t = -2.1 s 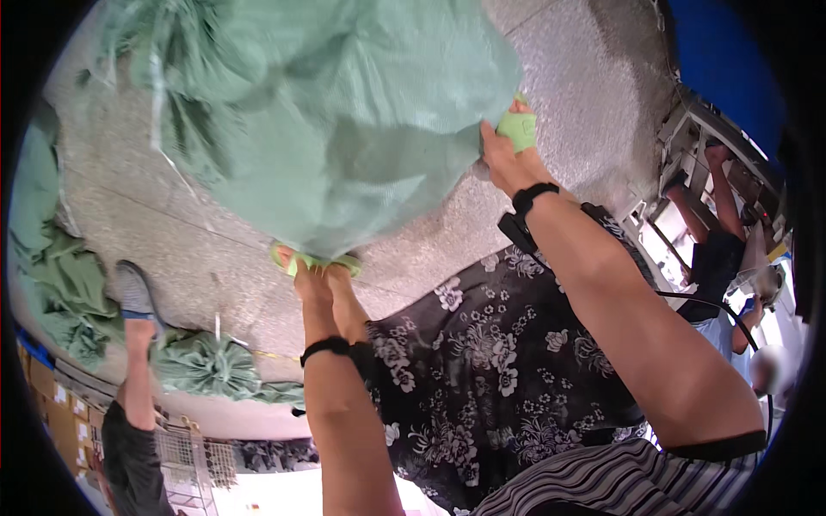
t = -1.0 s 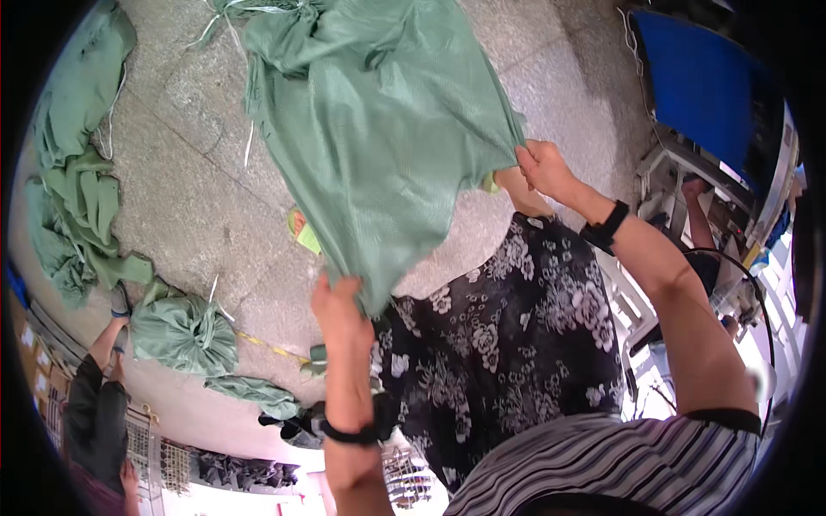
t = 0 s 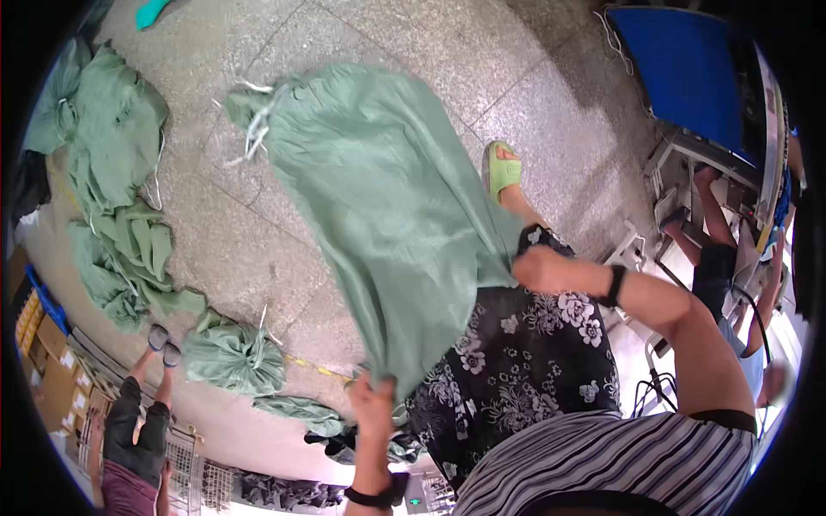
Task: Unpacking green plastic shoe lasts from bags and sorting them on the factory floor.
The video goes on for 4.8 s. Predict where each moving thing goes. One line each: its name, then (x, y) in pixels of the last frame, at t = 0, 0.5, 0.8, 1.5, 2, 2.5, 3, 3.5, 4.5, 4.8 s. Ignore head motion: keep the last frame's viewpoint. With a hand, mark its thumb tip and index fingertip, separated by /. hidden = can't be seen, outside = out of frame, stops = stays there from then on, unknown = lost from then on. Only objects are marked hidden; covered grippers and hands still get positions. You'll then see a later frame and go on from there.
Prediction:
green woven sack: (381, 213) (381, 171) (370, 177) (377, 224) (388, 246) (385, 283) (386, 293) (368, 257) (398, 301) (413, 349)
left hand: (380, 379)/(375, 364) (488, 321)/(483, 317) (465, 308)/(461, 310) (435, 344)/(432, 332) (457, 390)/(454, 386) (369, 320)/(361, 302) (361, 334)/(361, 322) (288, 301)/(276, 280) (468, 377)/(459, 359) (525, 492)/(499, 465)
right hand: (517, 272)/(523, 272) (377, 81)/(388, 58) (394, 69)/(399, 65) (480, 255)/(472, 248) (485, 241)/(479, 233) (480, 363)/(460, 346) (466, 379)/(454, 355) (436, 205)/(433, 209) (479, 309)/(471, 267) (526, 308)/(511, 270)

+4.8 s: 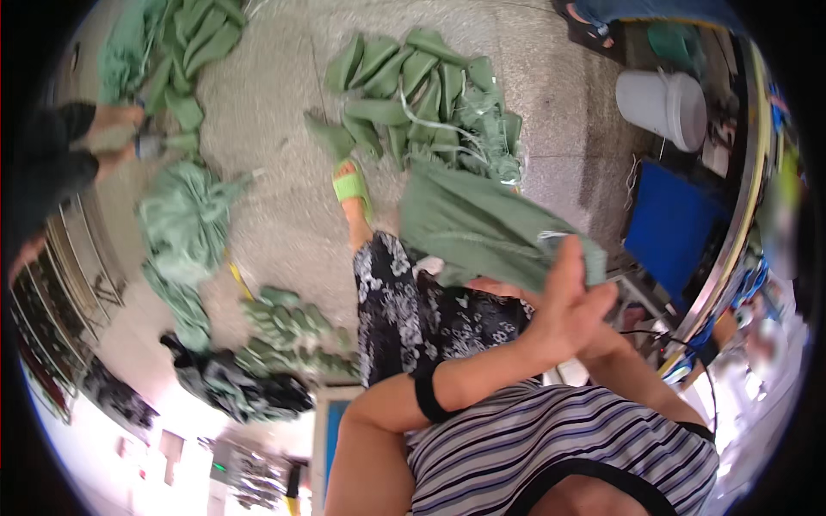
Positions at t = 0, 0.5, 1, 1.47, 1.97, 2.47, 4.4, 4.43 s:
green woven sack: (488, 222) (495, 190) (546, 199) (417, 244) (419, 395) (286, 448) hidden hidden
left hand: (608, 288)/(598, 261) (424, 232)/(408, 211) (552, 266)/(565, 258) (455, 284)/(439, 241) (466, 429)/(440, 412) (312, 457)/(311, 455) (397, 347)/(402, 342) (396, 342)/(400, 337)
right hand: (549, 251)/(541, 231) (556, 283)/(550, 250) (581, 305)/(578, 293) (518, 342)/(515, 298) (479, 385)/(465, 370) (391, 411)/(383, 397) (430, 188)/(432, 185) (447, 186)/(450, 183)

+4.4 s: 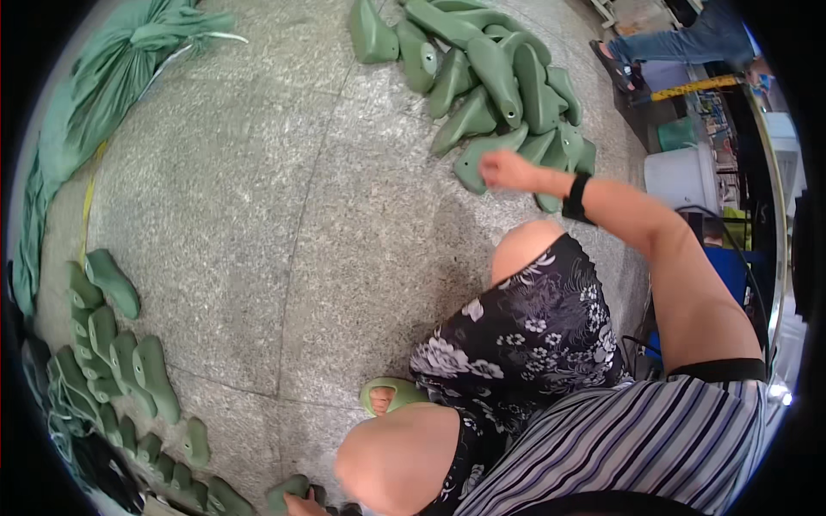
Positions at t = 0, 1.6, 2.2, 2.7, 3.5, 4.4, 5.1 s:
green plastic shoe last: (290, 491) (340, 225) (350, 219) (351, 217) (362, 229) stops
green plastic shoe last: (445, 25) (445, 25) (446, 11) (415, 29) (318, 265) (342, 265) (342, 265)
green plastic shoe last: (417, 54) (417, 54) (417, 54) (417, 54) (417, 54) (417, 54) (278, 133)
left hand: (288, 492)/(296, 485) (364, 273)/(330, 264) (371, 270)/(335, 261) (375, 267)/(339, 256) (316, 313)/(290, 299) (318, 445)/(307, 446) outside
right hand: (483, 173)/(485, 174) (393, 72)/(402, 62) (407, 48)/(414, 30) (431, 50)/(427, 41) (320, 267)/(310, 263) (398, 97)/(384, 79) (328, 107)/(305, 110)

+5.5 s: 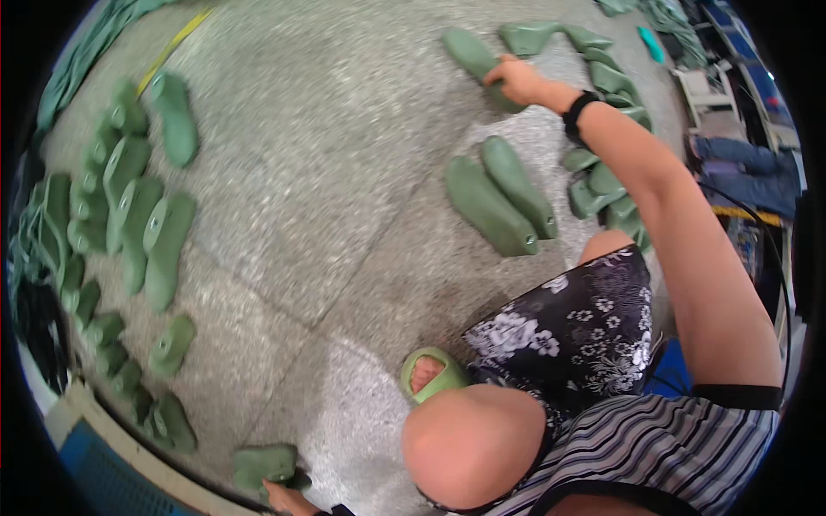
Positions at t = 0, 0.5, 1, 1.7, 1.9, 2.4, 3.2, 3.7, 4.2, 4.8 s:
green plastic shoe last: (481, 67) (469, 75) (468, 78) (454, 75) (449, 70) (457, 77) stops
green plastic shoe last: (266, 459) (244, 376) (267, 301) (295, 289) (351, 246) (437, 181) (465, 166) stops
light green plastic shoe last: (256, 480) (226, 400) (242, 338) (274, 319) (328, 270) (428, 219) (448, 200) stops
dark green plastic shoe last: hidden (221, 422) (232, 404) (261, 334) (311, 280) (402, 225) (393, 252) (393, 252) (407, 225) (322, 249)
dark green plastic shoe last: (624, 149) (624, 149) (624, 149) (624, 149) (624, 149) (624, 149) (621, 143) (405, 206) (384, 258) (292, 254)
left hand: (261, 477)/(273, 486) (261, 418)/(249, 428) (235, 407)/(216, 412) (282, 356)/(250, 328) (329, 304)/(295, 275) (414, 247)/(396, 230) (386, 216)/(367, 233) (405, 215)/(382, 196) (408, 300)/(371, 264) (334, 289)/(315, 283)
right hand: (508, 84)/(489, 81) (492, 85)/(473, 82) (492, 89)/(475, 85) (468, 97)/(455, 94) (460, 94)/(449, 86) (560, 151)/(556, 129) (623, 156)/(618, 143) (423, 241)/(416, 208) (445, 265)/(445, 242) (348, 316)/(347, 302)

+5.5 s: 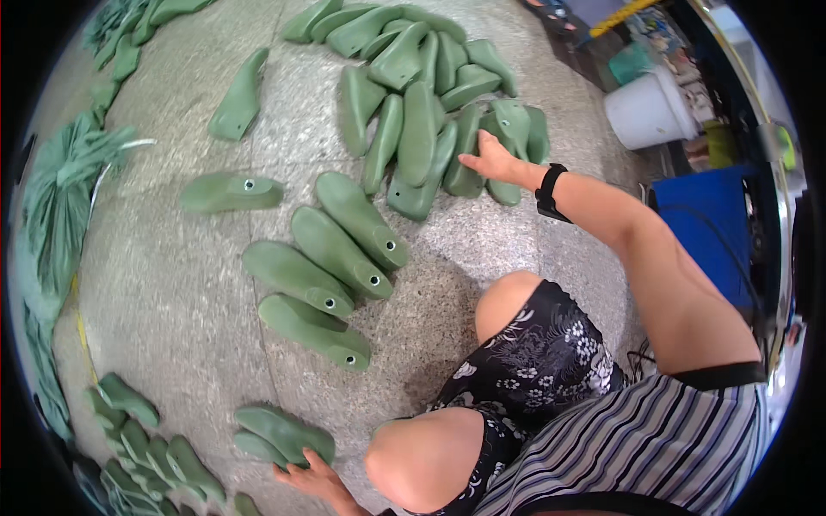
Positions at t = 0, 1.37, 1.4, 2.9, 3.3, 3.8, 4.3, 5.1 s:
green plastic shoe last: (361, 217) (361, 217) (361, 217) (361, 217) (361, 217) (361, 217) (350, 208) (385, 222)
green plastic shoe last: (339, 252) (339, 252) (339, 252) (339, 252) (339, 252) (339, 252) (332, 245) (384, 273)
green plastic shoe last: (298, 276) (298, 276) (298, 276) (298, 276) (298, 276) (298, 276) (295, 271) (305, 311)
light green plastic shoe last: (314, 330) (306, 321) (300, 328) (299, 373) (289, 368) stops
green plastic shoe last: (466, 151) (294, 381) (293, 381) (275, 398) stops
dark green plastic shoe last: (423, 181) (423, 181) (423, 181) (430, 189) (407, 254) (277, 311) (267, 301) (275, 325)
left hand: (303, 452)/(287, 461) (313, 393)/(285, 387) (311, 394)/(286, 388) (318, 389)/(288, 393) (341, 374)/(288, 367) (328, 330)/(283, 325) (320, 296)/(304, 299) (308, 322)/(297, 346)
right hand: (453, 159)/(466, 152) (339, 361)/(317, 318) (337, 369)/(311, 326) (459, 152)/(456, 156) (394, 198)/(376, 196) (294, 278)/(276, 259) (369, 286)/(371, 240) (419, 274)/(414, 263)

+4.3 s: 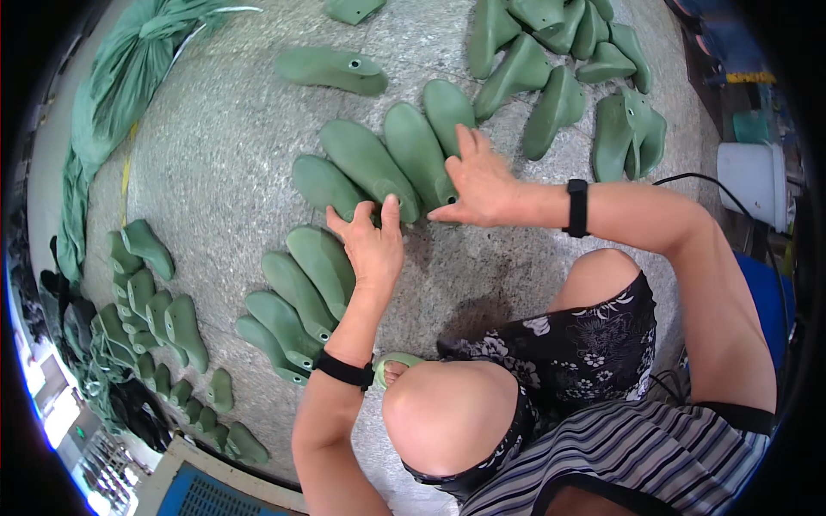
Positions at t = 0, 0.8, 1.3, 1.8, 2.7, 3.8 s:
green plastic shoe last: (450, 125) (482, 153) (732, 288) hidden hidden hidden
green plastic shoe last: (419, 155) (452, 208) (699, 328) hidden hidden hidden
green plastic shoe last: (370, 168) (359, 217) (321, 426) (768, 132) hidden hidden
dark green plastic shoe last: (329, 190) (325, 220) (271, 405) hidden hidden hidden
left hand: (387, 202)/(369, 200) (364, 226)/(342, 247) (330, 462)/(289, 443) unknown
right hand: (442, 210)/(461, 165) (497, 219)/(496, 206) (720, 357)/(717, 341) unknown

